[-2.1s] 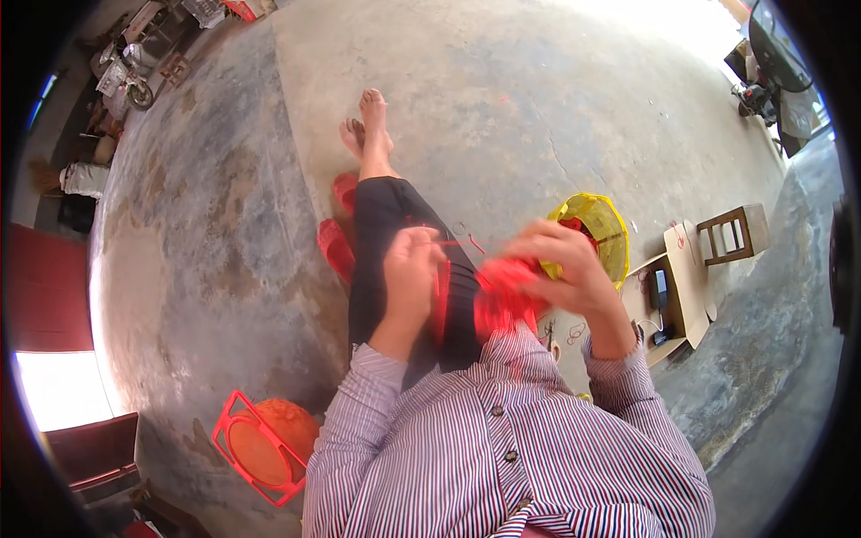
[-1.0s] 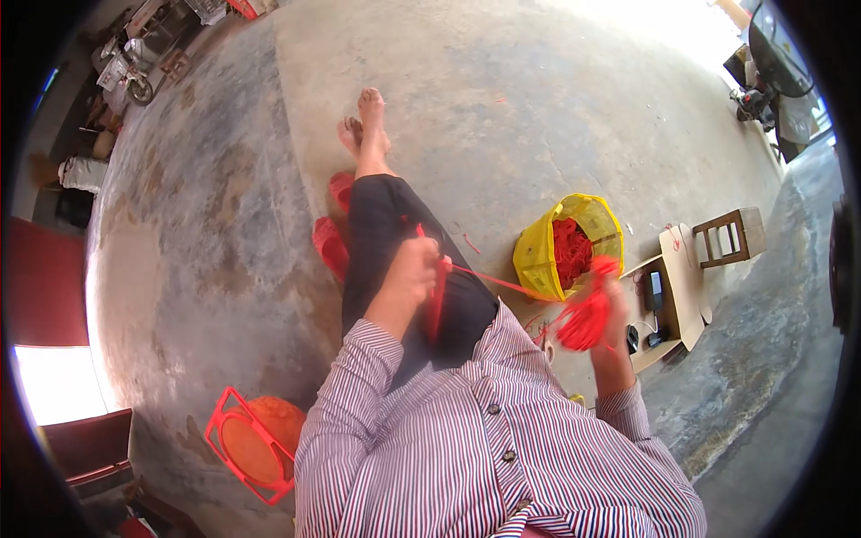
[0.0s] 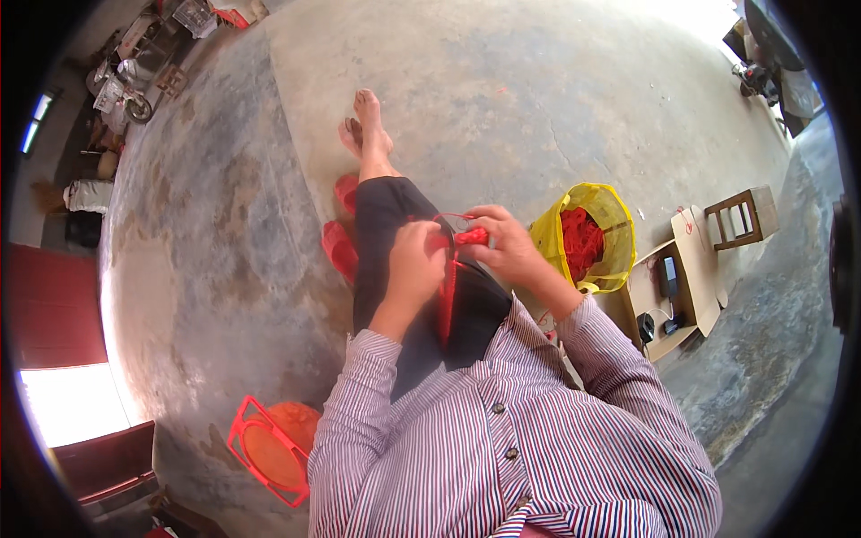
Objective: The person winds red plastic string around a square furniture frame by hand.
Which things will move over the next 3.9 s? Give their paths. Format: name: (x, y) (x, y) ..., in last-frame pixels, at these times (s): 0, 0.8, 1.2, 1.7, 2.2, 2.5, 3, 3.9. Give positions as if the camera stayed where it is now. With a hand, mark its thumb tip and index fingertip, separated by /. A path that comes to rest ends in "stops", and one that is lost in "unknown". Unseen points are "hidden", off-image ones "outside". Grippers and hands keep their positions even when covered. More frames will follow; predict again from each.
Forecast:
bundle of red plastic string: (455, 241) (513, 265) (520, 343) (500, 249) (593, 238) (628, 326) (522, 331) (537, 420)
black metal frame partly wrapped in red: (444, 258) (456, 233) (458, 242) (459, 251) (463, 261) (462, 264) (452, 262) (454, 244)
left hand: (440, 252)/(437, 229) (480, 271)/(475, 256) (483, 272)/(476, 246) (448, 224)/(458, 237) (457, 221)/(465, 240) (462, 229)/(459, 243) (522, 322)/(522, 292) (473, 267)/(466, 246)
right hand: (471, 248)/(472, 231) (504, 267)/(501, 264) (512, 355)/(517, 352) (503, 261)/(501, 245) (612, 248)/(588, 240) (635, 309)/(616, 310) (535, 302)/(497, 311) (592, 401)/(559, 391)

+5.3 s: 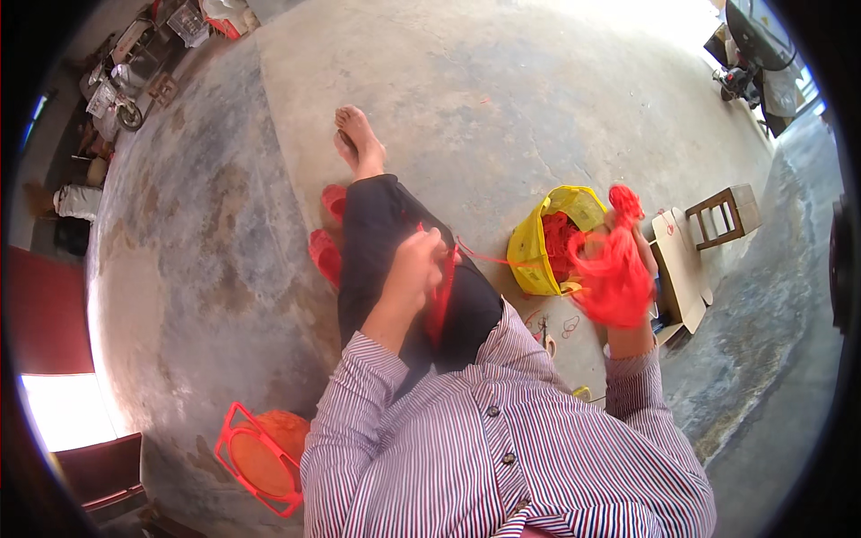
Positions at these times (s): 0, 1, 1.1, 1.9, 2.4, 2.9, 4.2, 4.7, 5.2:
bundle of red plastic string: (616, 264) (404, 245) (436, 243) (581, 429) (455, 247) (568, 242) (443, 246) (631, 253) (488, 300)
left hand: (440, 232)/(440, 245) (410, 243)/(416, 229) (430, 249)/(429, 235) (457, 261)/(443, 250) (418, 234)/(426, 244) (438, 232)/(440, 247) (423, 250)/(429, 225) (457, 275)/(450, 260) (459, 270)/(449, 251)
right hand: (627, 226)/(606, 213) (461, 245)/(460, 228) (450, 258)/(450, 240) (599, 436)/(583, 403) (454, 258)/(451, 243) (594, 214)/(577, 199) (458, 255)/(454, 233) (634, 230)/(626, 217) (474, 321)/(474, 306)

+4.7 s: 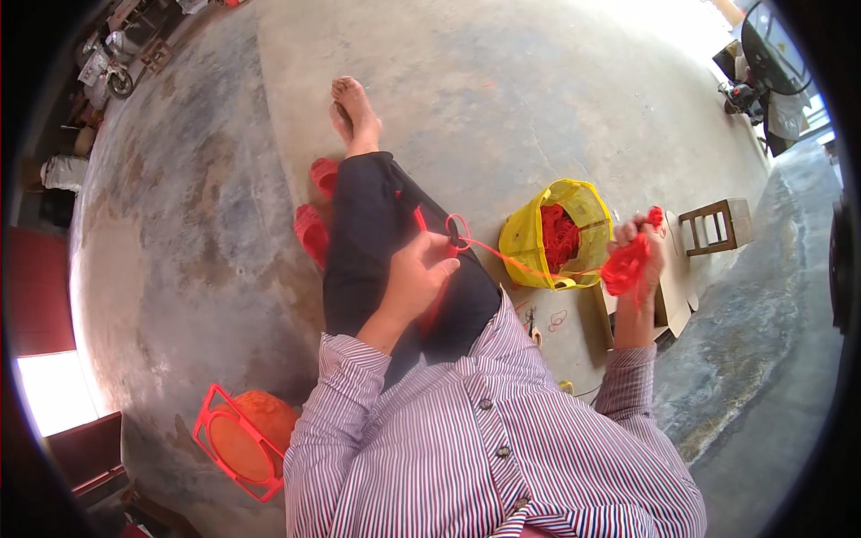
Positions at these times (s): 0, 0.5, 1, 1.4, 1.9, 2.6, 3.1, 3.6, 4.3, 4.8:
bundle of red plastic string: (632, 256) (489, 293) (523, 293) (446, 235) (654, 239) (496, 249) (482, 247) (481, 283) (487, 221) (530, 275)
black metal frame partly wrapped in red: (433, 235) (433, 231) (439, 228) (439, 228) (441, 242) (436, 249) (443, 252) (434, 238) stops
left hand: (454, 262)/(447, 246) (456, 257)/(447, 236) (436, 230)/(438, 224) (409, 208)/(417, 221) (439, 222)/(437, 234) (448, 295)/(441, 274) (456, 295)/(452, 279) (483, 277)/(483, 249) (436, 248)/(432, 231) (448, 268)/(441, 259)
right hand: (637, 233)/(631, 219) (474, 314)/(473, 298) (525, 297)/(506, 281) (455, 249)/(450, 218) (664, 229)/(649, 220) (489, 236)/(481, 233) (461, 245)/(465, 248) (503, 264)/(467, 281) (520, 232)/(518, 216) (523, 255)/(514, 232)

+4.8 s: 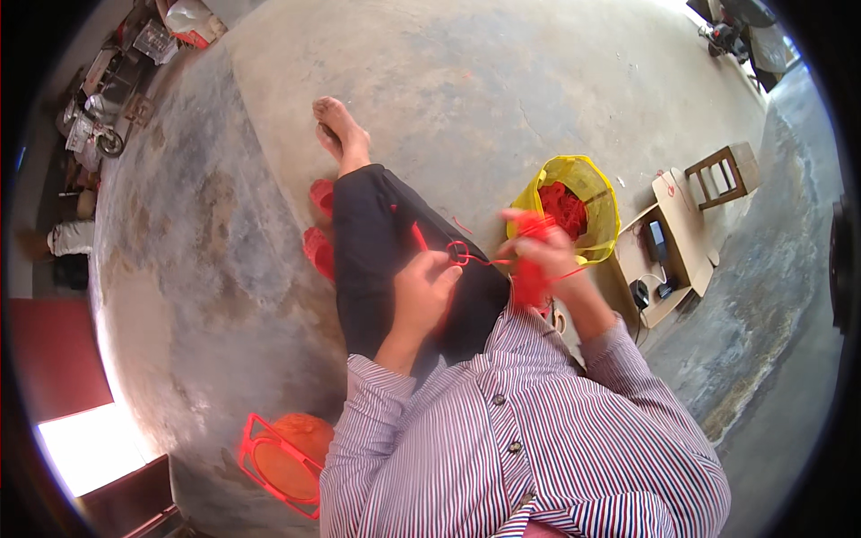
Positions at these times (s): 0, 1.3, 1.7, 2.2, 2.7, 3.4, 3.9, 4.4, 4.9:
bundle of red plastic string: (533, 262) (441, 233) (626, 253) (500, 297) (437, 249) (534, 428) (473, 245) (457, 222) (625, 275)
left hand: (452, 269)/(444, 261) (412, 229)/(423, 243) (413, 229)/(428, 256) (497, 309)/(490, 283) (414, 261)/(416, 245) (456, 263)/(442, 254) (419, 243)/(426, 246) (416, 230)/(419, 241) (408, 232)/(429, 252)
right hand: (522, 244)/(510, 222) (464, 244)/(460, 219) (622, 236)/(608, 237) (502, 295)/(484, 307) (450, 260)/(443, 237) (544, 436)/(500, 401) (487, 249)/(476, 241) (471, 218)/(461, 197) (633, 234)/(611, 227)

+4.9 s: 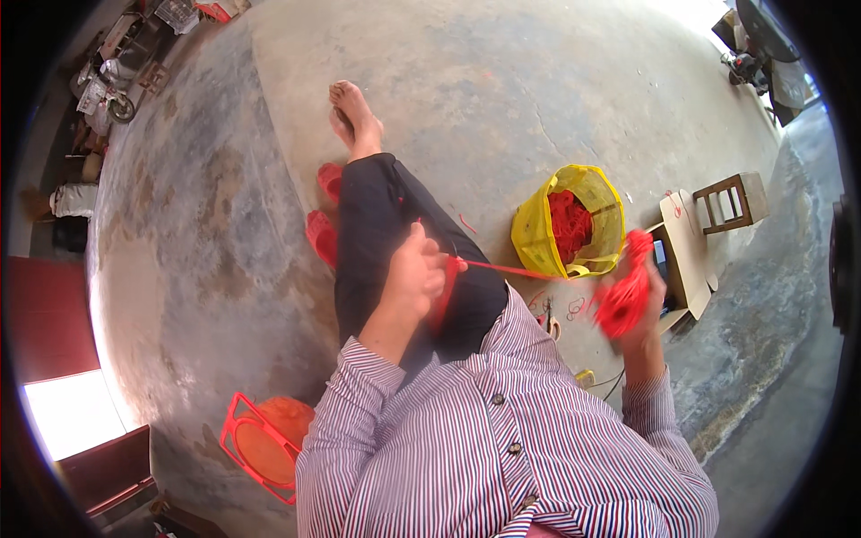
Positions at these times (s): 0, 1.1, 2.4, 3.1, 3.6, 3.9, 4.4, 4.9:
bundle of red plastic string: (627, 289) (444, 242) (449, 240) (697, 189) (598, 278) (464, 286) (461, 233) (630, 256)
black metal frame partly wrapped in red: (441, 252) (437, 240) (437, 240) (437, 240) (435, 237) (435, 237) (435, 237) (429, 198)
left hand: (416, 224)/(435, 246) (432, 254)/(427, 213) (402, 230)/(414, 239) (425, 221)/(437, 251) (434, 247)/(432, 265) (462, 288)/(461, 259) (432, 250)/(426, 236) (457, 257)/(451, 249)
right hand: (639, 249)/(618, 240) (456, 253)/(454, 230) (448, 255)/(446, 231) (703, 170)/(694, 162) (606, 258)/(593, 259) (490, 283)/(466, 293) (474, 237)/(470, 221) (624, 223)/(608, 211)

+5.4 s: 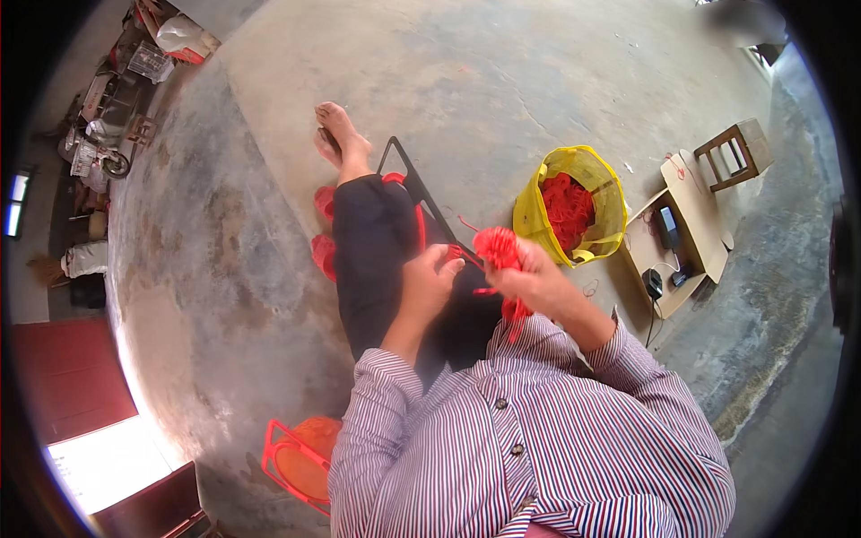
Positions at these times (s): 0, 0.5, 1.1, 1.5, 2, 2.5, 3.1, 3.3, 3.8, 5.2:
bundle of red plastic string: (504, 266) (495, 238) (471, 207) (597, 271) (479, 282) (443, 237) (559, 389) (587, 389) (436, 244) (407, 256)
left hand: (459, 261)/(451, 252) (410, 222)/(421, 222) (416, 215)/(424, 226) (411, 217)/(427, 243) (469, 282)/(467, 258) (427, 250)/(424, 235) (458, 260)/(444, 251) (444, 241)/(426, 228) (406, 225)/(411, 239) (403, 252)/(401, 234)
right hand: (490, 276)/(474, 259) (499, 250)/(487, 239) (492, 198)/(483, 186) (600, 252)/(581, 251) (493, 289)/(475, 300) (456, 247)/(453, 227) (574, 408)/(542, 374) (619, 386)/(586, 351) (449, 246)/(443, 227) (483, 236)/(466, 242)

